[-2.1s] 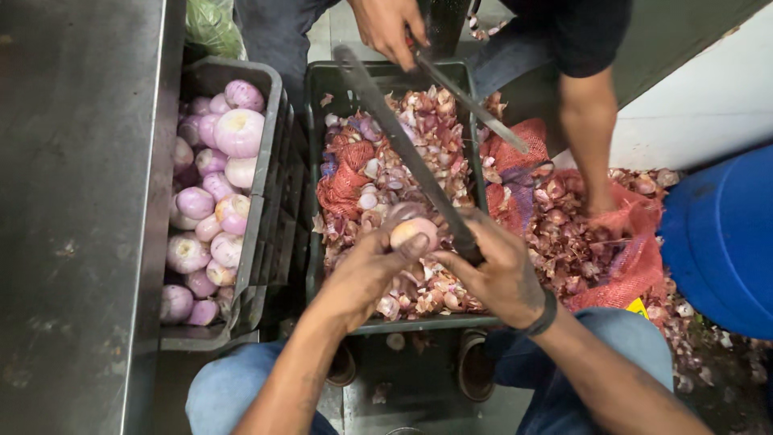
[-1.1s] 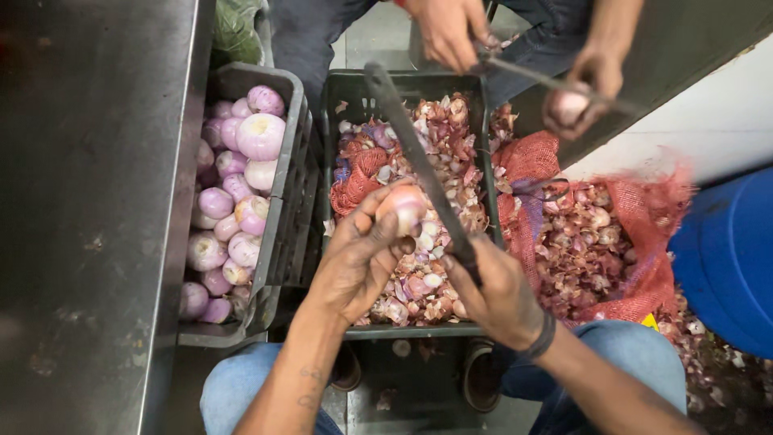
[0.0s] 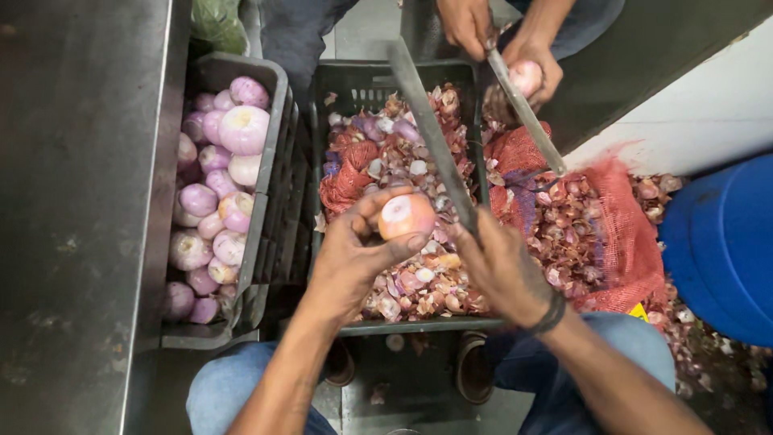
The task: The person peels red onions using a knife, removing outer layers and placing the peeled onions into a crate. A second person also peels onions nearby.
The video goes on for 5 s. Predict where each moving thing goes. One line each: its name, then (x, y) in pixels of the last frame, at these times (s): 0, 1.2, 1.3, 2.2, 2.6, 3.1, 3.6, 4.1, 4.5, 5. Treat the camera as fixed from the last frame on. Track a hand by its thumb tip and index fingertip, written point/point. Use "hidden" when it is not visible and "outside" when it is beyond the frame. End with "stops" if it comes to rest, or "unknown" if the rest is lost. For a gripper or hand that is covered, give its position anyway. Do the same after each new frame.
long knife: (435, 139) (374, 184) (390, 167) (401, 164) (425, 137) (417, 155) (417, 149) (419, 142) (434, 131) (415, 157)
red onion: (406, 219) (393, 222) (396, 221) (399, 224) (410, 230) (397, 215) (393, 216) (414, 222) (415, 223) (391, 204)
left hand: (424, 241)/(412, 192) (412, 240)/(393, 199) (412, 242)/(392, 199) (420, 246)/(398, 202) (433, 257)/(412, 210) (402, 226)/(402, 199) (385, 217)/(401, 207) (420, 251)/(410, 194) (424, 245)/(413, 193) (361, 197)/(398, 184)
right hand: (453, 239)/(461, 233) (443, 251)/(453, 242) (448, 244)/(456, 241) (446, 231)/(454, 228) (436, 246)/(440, 233) (446, 240)/(453, 233) (452, 224)/(461, 230) (440, 244)/(440, 216) (439, 251)/(437, 211) (434, 263)/(441, 247)

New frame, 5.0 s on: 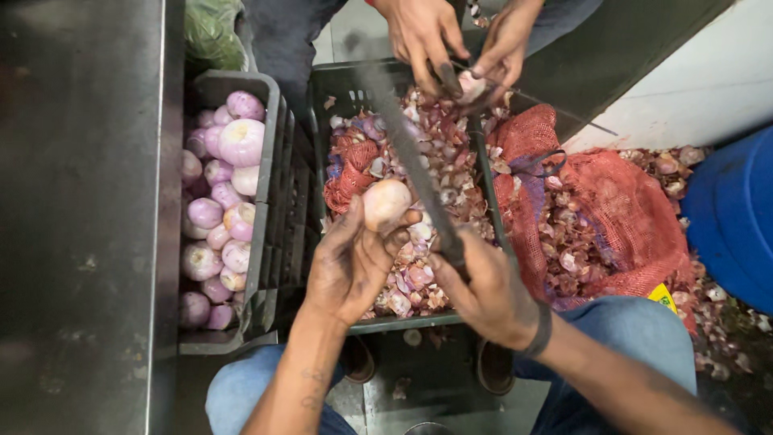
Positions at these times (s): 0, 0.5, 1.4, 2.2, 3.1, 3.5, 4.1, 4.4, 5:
long knife: (408, 155) (369, 172) (455, 109) (407, 155) (417, 138) (422, 130) (397, 153) (351, 192) (360, 193)
red onion: (386, 204) (411, 226) (416, 230) (399, 227) (396, 222) (411, 229) (394, 218) stops
left hand: (356, 200)/(393, 183) (424, 247)/(415, 200) (410, 258)/(413, 198) (415, 251)/(407, 206) (385, 220)/(406, 208) (414, 240)/(419, 206) (403, 236)/(399, 193) (403, 230)/(396, 207) (422, 241)/(380, 198)
right hand: (435, 259)/(442, 242) (442, 259)/(453, 232) (454, 229)/(456, 219) (448, 233)/(459, 224) (446, 228)/(456, 228) (442, 243)/(446, 209) (448, 237)/(455, 225) (437, 243)/(444, 225) (440, 244)/(451, 235)

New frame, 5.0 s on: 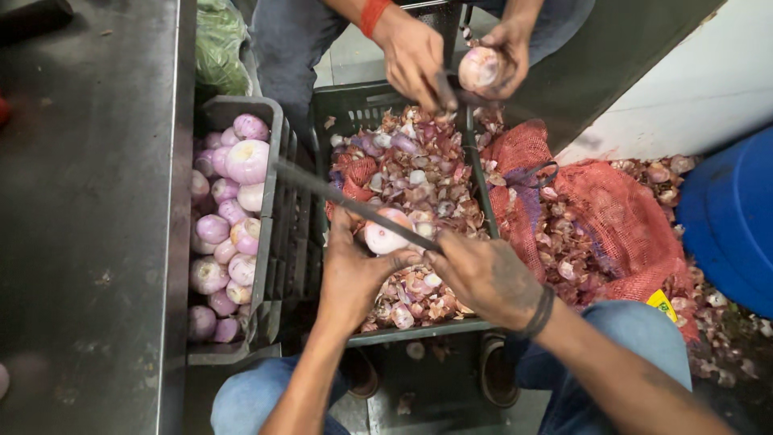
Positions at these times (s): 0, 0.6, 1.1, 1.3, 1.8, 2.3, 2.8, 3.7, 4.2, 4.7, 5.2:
long knife: (359, 208) (368, 190) (383, 171) (361, 192) (357, 197) (355, 203) (360, 203) (361, 204) (391, 174) (417, 162) (397, 171)
red onion: (388, 232) (389, 234) (391, 235) (389, 237) (388, 240) (387, 239) (391, 237) (398, 238) (404, 243) (405, 239) (395, 231)
left hand: (419, 252)/(378, 212) (423, 258)/(381, 217) (425, 260)/(378, 217) (429, 260)/(377, 217) (427, 259)/(374, 223) (425, 255)/(376, 224) (417, 253)/(386, 220) (421, 257)/(403, 220) (429, 272)/(403, 224) (420, 267)/(405, 216) (397, 244)/(399, 216)
right hand: (437, 254)/(447, 246) (432, 250)/(437, 239) (437, 228)/(448, 237) (433, 244)/(441, 242) (432, 245)/(440, 243) (432, 247)/(436, 238) (434, 247)/(445, 245) (439, 251)/(450, 248) (429, 261)/(433, 222) (453, 227)/(460, 225) (445, 227)/(455, 231)

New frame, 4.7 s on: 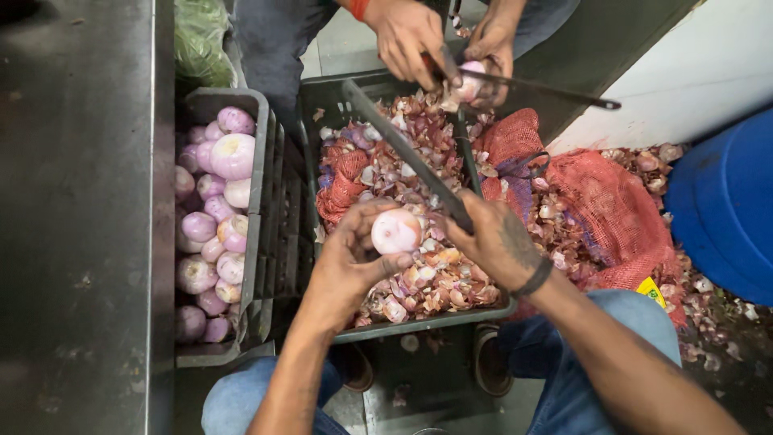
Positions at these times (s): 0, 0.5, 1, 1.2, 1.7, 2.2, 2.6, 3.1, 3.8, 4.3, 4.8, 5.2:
long knife: (407, 155) (386, 163) (384, 156) (355, 183) (393, 148) (377, 168) (389, 171) (384, 174) (380, 176) (403, 150) (361, 187) (384, 177)
red onion: (396, 233) (386, 226) (384, 222) (383, 228) (396, 229) (395, 229) (399, 236) (397, 233) (396, 238) (398, 240) (386, 233) (390, 236)
left hand: (411, 261)/(396, 210) (388, 239)/(389, 210) (372, 221)/(393, 218) (370, 217)/(392, 220) (393, 239)/(395, 211) (417, 249)/(396, 208) (413, 247)/(397, 224) (412, 248)/(395, 223) (404, 255)/(395, 221) (406, 256)/(397, 225) (397, 246)/(381, 221) (397, 252)/(383, 222)
right hand: (445, 220)/(451, 218) (436, 221)/(447, 224) (435, 226)/(447, 228) (426, 241)/(438, 240) (431, 237)/(436, 231) (432, 242)/(432, 230) (432, 223)/(449, 224) (439, 223)/(454, 223) (430, 244)/(440, 225) (440, 237)/(442, 228) (431, 247)/(441, 243) (433, 232)/(445, 233)

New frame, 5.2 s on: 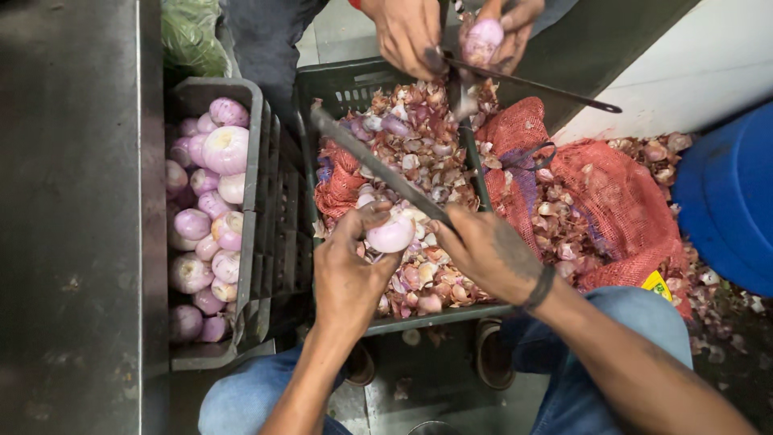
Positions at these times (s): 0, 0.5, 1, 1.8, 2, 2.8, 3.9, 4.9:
long knife: (384, 170) (419, 123) (375, 167) (403, 130) (422, 131) (402, 138) (386, 157) (406, 146)
red onion: (390, 232) (401, 237) (393, 232) (408, 243) (402, 231) (404, 236) (396, 228) (400, 230)
left hand: (398, 248)/(384, 217) (407, 249)/(391, 226) (409, 242)/(376, 221) (413, 252)/(402, 216) (420, 245)/(392, 216) (421, 254)/(412, 216) (401, 243)/(399, 209) (397, 241)/(408, 208)
right hand: (435, 227)/(448, 228) (439, 221)/(441, 217) (434, 229)/(446, 223) (434, 237)/(432, 221) (445, 216)/(447, 209) (432, 235)/(435, 218) (443, 216)/(457, 217) (442, 234)/(450, 222)

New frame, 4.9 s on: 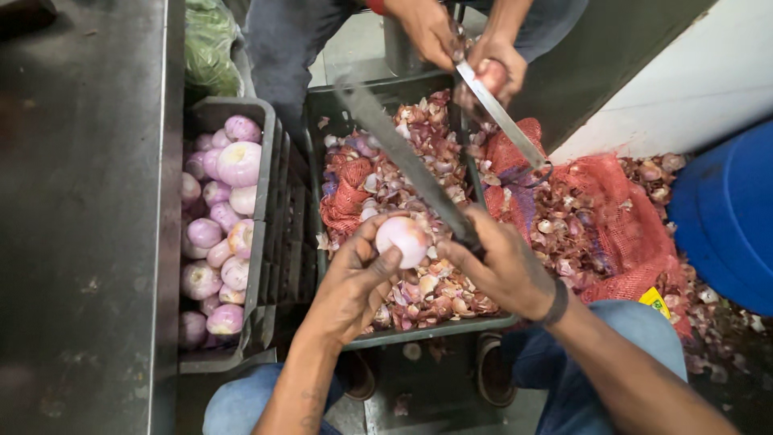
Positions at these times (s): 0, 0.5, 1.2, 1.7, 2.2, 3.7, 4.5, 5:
long knife: (408, 163) (417, 168) (364, 208) (374, 194) (428, 156) (420, 188) hidden hidden
red onion: (402, 242) (397, 242) (399, 241) (401, 240) (413, 252) (390, 222) (393, 295) (417, 274)
left hand: (399, 252)/(410, 221) (412, 264)/(404, 226) (412, 261)/(407, 229) (409, 261)/(409, 225) (422, 274)/(418, 234) (401, 229)/(383, 197) (458, 349)/(458, 343) (619, 313)/(619, 306)
right hand: (442, 247)/(450, 235) (452, 237)/(459, 233) (439, 247)/(454, 247) (442, 247)/(457, 241) (442, 256)/(445, 239) (452, 241)/(462, 224) (414, 287)/(411, 280) (430, 310)/(422, 293)

